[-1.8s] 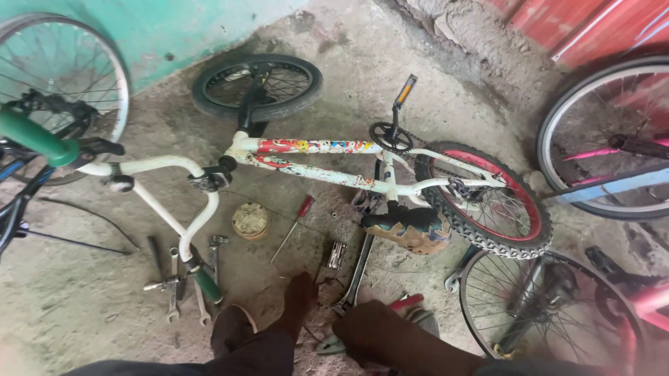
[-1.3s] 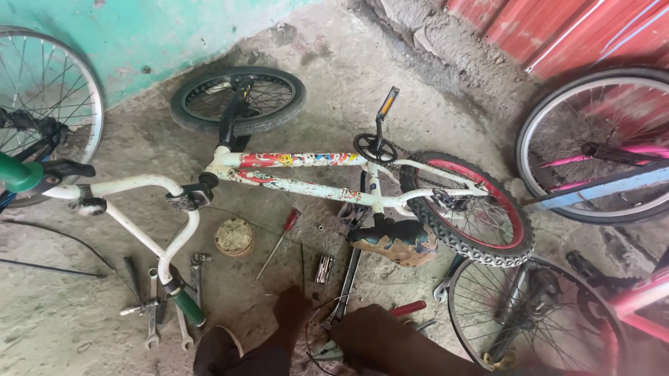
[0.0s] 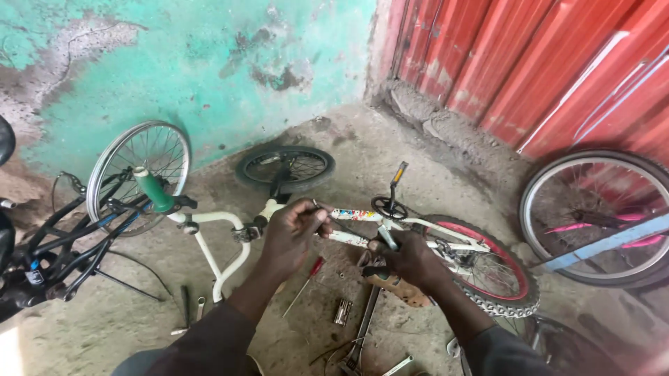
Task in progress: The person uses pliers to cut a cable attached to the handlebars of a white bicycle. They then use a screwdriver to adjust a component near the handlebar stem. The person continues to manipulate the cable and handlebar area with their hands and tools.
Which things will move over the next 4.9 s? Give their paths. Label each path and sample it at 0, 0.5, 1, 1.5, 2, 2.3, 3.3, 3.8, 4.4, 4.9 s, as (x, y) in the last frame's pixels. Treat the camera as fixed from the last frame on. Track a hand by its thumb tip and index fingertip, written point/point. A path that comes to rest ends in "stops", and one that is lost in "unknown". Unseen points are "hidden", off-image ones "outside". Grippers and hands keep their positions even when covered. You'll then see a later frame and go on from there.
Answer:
red-handled pliers: (389, 240) (379, 263) (376, 249) (372, 250) (375, 251) (380, 240) (368, 235) (365, 238) stops
short black cable housing: (317, 206) (313, 210) (311, 201) (314, 203) (315, 212) (356, 228) (340, 215) (336, 220) stops
left hand: (324, 214)/(328, 212) (277, 183)/(286, 179) (329, 209)/(337, 219) (327, 205)/(336, 212) (335, 212)/(346, 224) (358, 244)/(364, 226) (342, 222)/(344, 217) (340, 225)/(338, 229) stops
right hand: (380, 247)/(379, 251) (356, 252)/(357, 266) (346, 249)/(346, 258) (347, 254)/(346, 255) (366, 220)/(361, 234) (364, 230)/(362, 236) (371, 258)/(382, 229) (370, 259)/(380, 230) (366, 260)/(368, 266) (362, 260)/(369, 272)

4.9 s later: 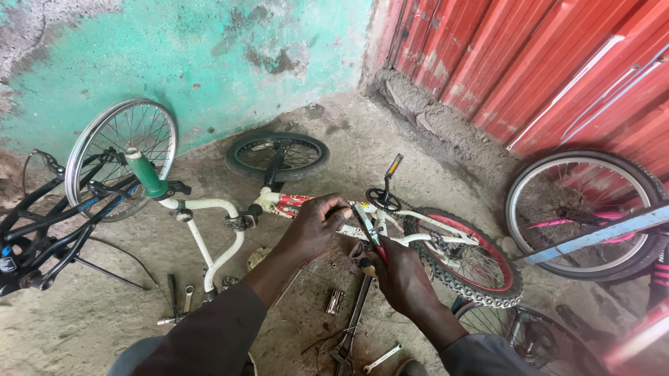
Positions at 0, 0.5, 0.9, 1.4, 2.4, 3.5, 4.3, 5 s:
red-handled pliers: (371, 232) (357, 259) (358, 256) (383, 233) (374, 223) (369, 221) (383, 255) (377, 220)
short black cable housing: (341, 208) (324, 231) (320, 229) (344, 228) (343, 203) (346, 215) (335, 204) (346, 206)
left hand: (349, 214)/(348, 219) (290, 171)/(307, 177) (286, 170)/(302, 171) (332, 195)/(330, 180) (338, 210)/(345, 201) (352, 219)/(357, 220) (339, 204)/(346, 206) (350, 210)/(358, 221)
right hand: (369, 254)/(375, 266) (351, 262)/(346, 273) (341, 275)/(339, 269) (364, 258)/(372, 250) (377, 245)/(385, 221) (369, 244)/(386, 214) (369, 265)/(364, 259) (370, 242)/(377, 230)

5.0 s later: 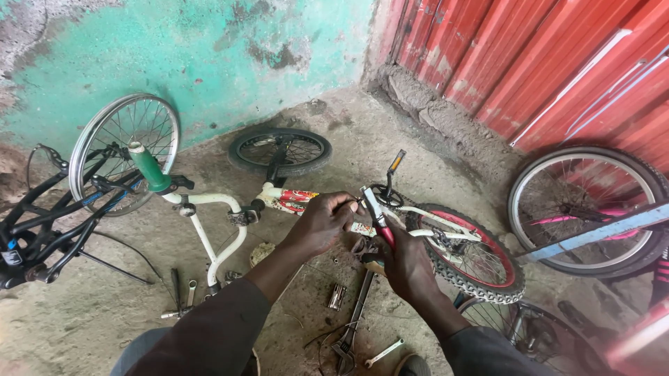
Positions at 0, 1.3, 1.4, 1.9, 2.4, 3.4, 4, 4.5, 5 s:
short black cable housing: (348, 203) (286, 233) (285, 232) hidden hidden (346, 227) (329, 215) (342, 225) (347, 205)
left hand: (352, 207)/(359, 218) (353, 221)/(352, 236) (356, 221)/(354, 234) (380, 206)/(366, 222) (388, 230)/(363, 233) (339, 190)/(363, 197) (280, 160)/(310, 168) (333, 200)/(329, 172) (350, 207)/(352, 207)
right hand: (371, 239)/(378, 227) (362, 250)/(372, 245) (366, 246)/(372, 249) (361, 239)/(372, 243) (370, 243)/(370, 246) (351, 241)/(350, 240) (349, 249)/(349, 246) (354, 248)/(352, 254) (378, 237)/(367, 235)

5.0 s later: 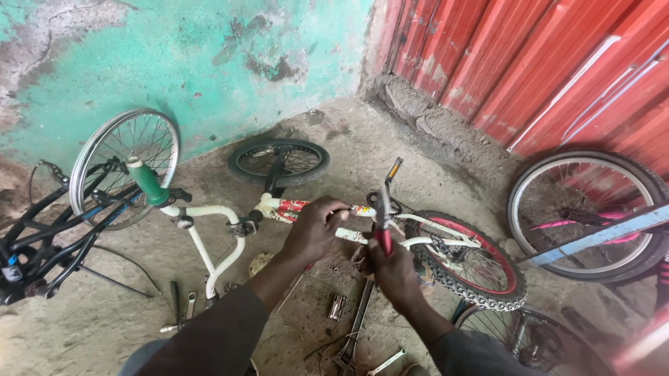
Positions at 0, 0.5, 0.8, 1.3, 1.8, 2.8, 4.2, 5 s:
red-handled pliers: (384, 225) (388, 223) (379, 222) (362, 231) (361, 232) (359, 232) (366, 345) (366, 345)
short black cable housing: (343, 212) (340, 213) (282, 227) (330, 203) (332, 205) (329, 206) (355, 255) (343, 253)
left hand: (345, 214)/(348, 214) (351, 215)/(355, 209) (349, 215)/(350, 211) (337, 206)/(339, 201) (340, 208)/(342, 200) (338, 214)/(340, 200) (344, 243)/(344, 249) (331, 229)/(329, 237)
right hand: (375, 243)/(364, 241) (376, 240)/(371, 234) (371, 245)/(369, 231) (360, 253)/(359, 253) (362, 253)/(362, 230) (357, 255)/(367, 220) (362, 275)/(355, 279) (358, 277)/(357, 282)

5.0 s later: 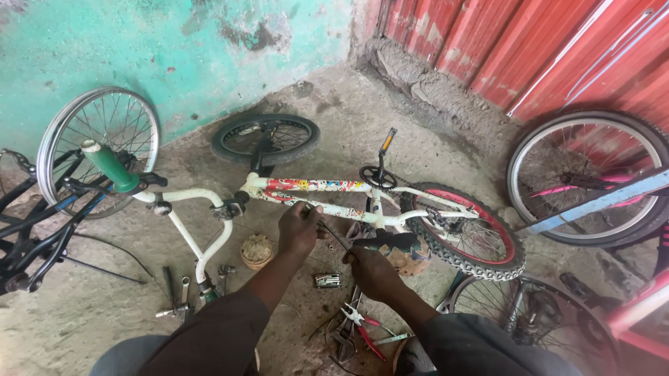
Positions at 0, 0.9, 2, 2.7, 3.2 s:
red-handled pliers: (361, 326) (361, 326) (355, 328) (363, 350) (371, 343)
short black cable housing: (332, 233) (347, 256) hidden (362, 297) (379, 297)
left hand: (319, 208)/(317, 217) (338, 233)/(337, 249) (359, 326)/(350, 341) (354, 298)/(354, 303) (352, 332)/(350, 339)
right hand: (349, 257)/(348, 262) (350, 273)/(353, 275) (356, 333)/(364, 326) (350, 325)/(357, 320) (363, 316)/(369, 325)

